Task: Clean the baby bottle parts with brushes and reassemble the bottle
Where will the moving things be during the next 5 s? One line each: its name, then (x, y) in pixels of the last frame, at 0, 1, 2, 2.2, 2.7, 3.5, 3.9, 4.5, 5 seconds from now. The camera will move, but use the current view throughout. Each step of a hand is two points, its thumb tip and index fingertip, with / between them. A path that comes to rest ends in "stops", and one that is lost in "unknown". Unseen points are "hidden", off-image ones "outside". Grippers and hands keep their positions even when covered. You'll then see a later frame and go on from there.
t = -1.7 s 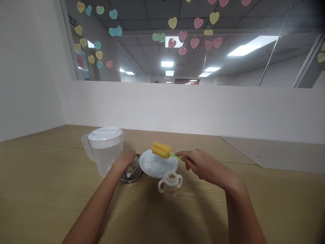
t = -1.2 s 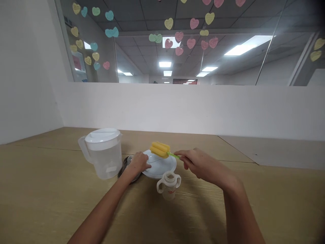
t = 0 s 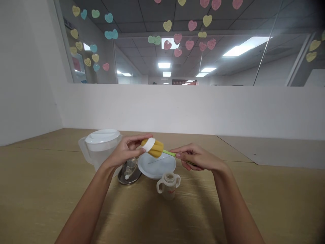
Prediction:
yellow sponge brush with green handle: (165, 151) (164, 143) (170, 145) (170, 146) (169, 146) (172, 148) (173, 149) (177, 146) (167, 142)
baby bottle with two handles: (169, 186) (169, 186) (169, 186) (169, 186) (169, 186) (169, 186) (169, 186) (170, 183) (148, 144)
white bottle collar ring: (149, 144) (144, 144) hidden hidden hidden hidden hidden (129, 168) (129, 168)
left hand: (148, 149)/(151, 136) (147, 149)/(142, 125) (129, 169)/(132, 165) (129, 171)/(133, 166) (130, 171)/(133, 164) (129, 161)/(132, 162) (135, 159)/(136, 159) (174, 194)/(174, 168) (158, 151)/(151, 138)
right hand: (176, 155)/(167, 152) (176, 150)/(167, 146) (182, 151)/(173, 147) (181, 151)/(173, 148) (180, 151)/(172, 149) (182, 152)/(176, 156) (182, 152)/(176, 150) (186, 150)/(180, 148) (183, 149)/(173, 144)

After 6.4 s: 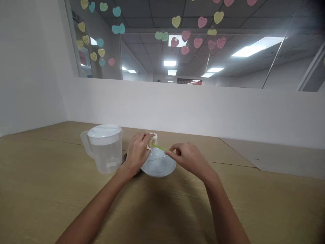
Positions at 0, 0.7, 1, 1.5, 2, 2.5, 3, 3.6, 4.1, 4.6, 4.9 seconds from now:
yellow sponge brush with green handle: (159, 147) (154, 144) (156, 142) (167, 143) (211, 142) (198, 146) (191, 154) (180, 165) (178, 171) stops
baby bottle with two handles: (150, 142) (145, 140) (147, 141) (149, 145) (145, 146) (159, 158) (170, 189) (168, 190) (166, 193) stops
left hand: (148, 146)/(154, 136) (146, 143)/(150, 134) (146, 144)/(151, 135) (146, 147)/(154, 139) (148, 152)/(158, 150) (165, 164)/(163, 144) (170, 201)/(175, 181) (169, 206)/(173, 183) (161, 207)/(173, 173) (133, 159)/(134, 160) (137, 159)/(136, 160)
right hand: (167, 153)/(171, 157) (170, 140)/(174, 157) (169, 140)/(177, 152) (185, 138)/(190, 145) (234, 128)/(240, 134) (214, 131)/(217, 138) (199, 146)/(200, 150) (186, 182)/(188, 183) (184, 174)/(191, 175) unknown

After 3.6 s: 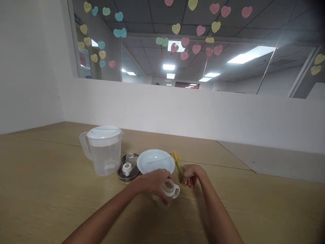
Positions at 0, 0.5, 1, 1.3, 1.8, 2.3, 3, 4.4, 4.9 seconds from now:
yellow sponge brush with green handle: (179, 167) (177, 174) stops
thin wire straw brush: (159, 160) (159, 160) (159, 160) (159, 160) (158, 162) (159, 162) (180, 137) (176, 136) (172, 138)
clear bottle straw with white weight: (130, 170) (130, 170) (130, 170) hidden hidden hidden (138, 145) (154, 149) (154, 149)
left hand: (169, 208)/(173, 185) (161, 209)/(172, 175) (132, 161)/(133, 161) (135, 161)/(135, 162) (135, 161)/(135, 163) (135, 162)/(134, 161) (138, 148)/(138, 150) (155, 151)/(156, 153) (156, 150)/(156, 152)
right hand: (184, 185)/(187, 185) (182, 176)/(190, 177) unknown

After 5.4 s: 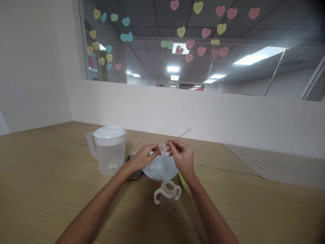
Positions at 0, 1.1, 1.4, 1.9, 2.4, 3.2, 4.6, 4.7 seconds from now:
thin wire straw brush: (175, 140) (174, 141) (172, 146) (169, 149) (175, 148) (184, 145) stops
clear bottle straw with white weight: (160, 149) (160, 147) (162, 150) (163, 153) (162, 153) (165, 155) stops
left hand: (161, 151)/(162, 154) (160, 149)/(163, 150) (162, 153)/(167, 153) (162, 156)/(165, 158) (162, 156)/(165, 159) (166, 158)/(167, 163) (165, 160)/(168, 163) (165, 159)/(168, 161)
right hand: (169, 143)/(166, 143) (178, 139)/(177, 140) (171, 142)/(170, 144) (170, 143)/(168, 145) (167, 145)/(168, 153) (197, 136)/(196, 142) (191, 137)/(185, 142) (191, 136)/(185, 143)

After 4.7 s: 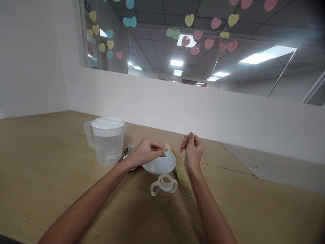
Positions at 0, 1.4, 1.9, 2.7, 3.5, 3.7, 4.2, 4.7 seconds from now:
thin wire straw brush: (182, 141) (174, 141) (174, 139) (197, 141) (202, 144) (238, 144) (232, 144) (226, 144)
clear bottle straw with white weight: (165, 149) (164, 146) (164, 143) (179, 147) (176, 151) (162, 138) (159, 148) (155, 155)
left hand: (164, 153)/(167, 156) (164, 151)/(167, 153) (164, 148)/(167, 148) (176, 152)/(180, 148) (171, 152)/(175, 147) (160, 142)/(164, 140) (157, 149)/(160, 150) (152, 155)/(156, 155)
right hand: (192, 132)/(185, 138) (176, 135)/(171, 142) (171, 136)/(166, 138) (211, 130)/(205, 136) (240, 134)/(236, 137) (271, 142)/(267, 142) (260, 137)/(256, 139) (253, 136)/(249, 138)

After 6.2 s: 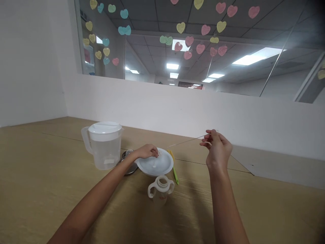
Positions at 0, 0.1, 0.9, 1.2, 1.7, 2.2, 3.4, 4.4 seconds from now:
white bottle collar ring: (125, 163) (125, 163) (125, 163) (125, 163) (125, 163) (125, 163) (131, 155) (156, 145)
thin wire straw brush: (192, 140) (184, 140) (166, 155) (163, 157) (156, 162) (156, 162) (156, 162) hidden
clear bottle straw with white weight: (157, 156) (159, 152) (153, 143) (155, 145) (166, 145) (170, 153) hidden (162, 180)
left hand: (157, 156)/(158, 158) (157, 152)/(159, 154) (157, 144)/(154, 144) (159, 147)/(157, 146) (168, 150)/(169, 148) (133, 158)/(135, 156) (129, 152)/(135, 149) (162, 152)/(163, 136)
right hand: (213, 130)/(207, 133) (202, 131)/(199, 134) (177, 152)/(176, 152) (173, 154)/(173, 155) (164, 146)/(165, 137) (163, 155)/(164, 149) (155, 182)/(162, 174) (160, 145)/(160, 145)

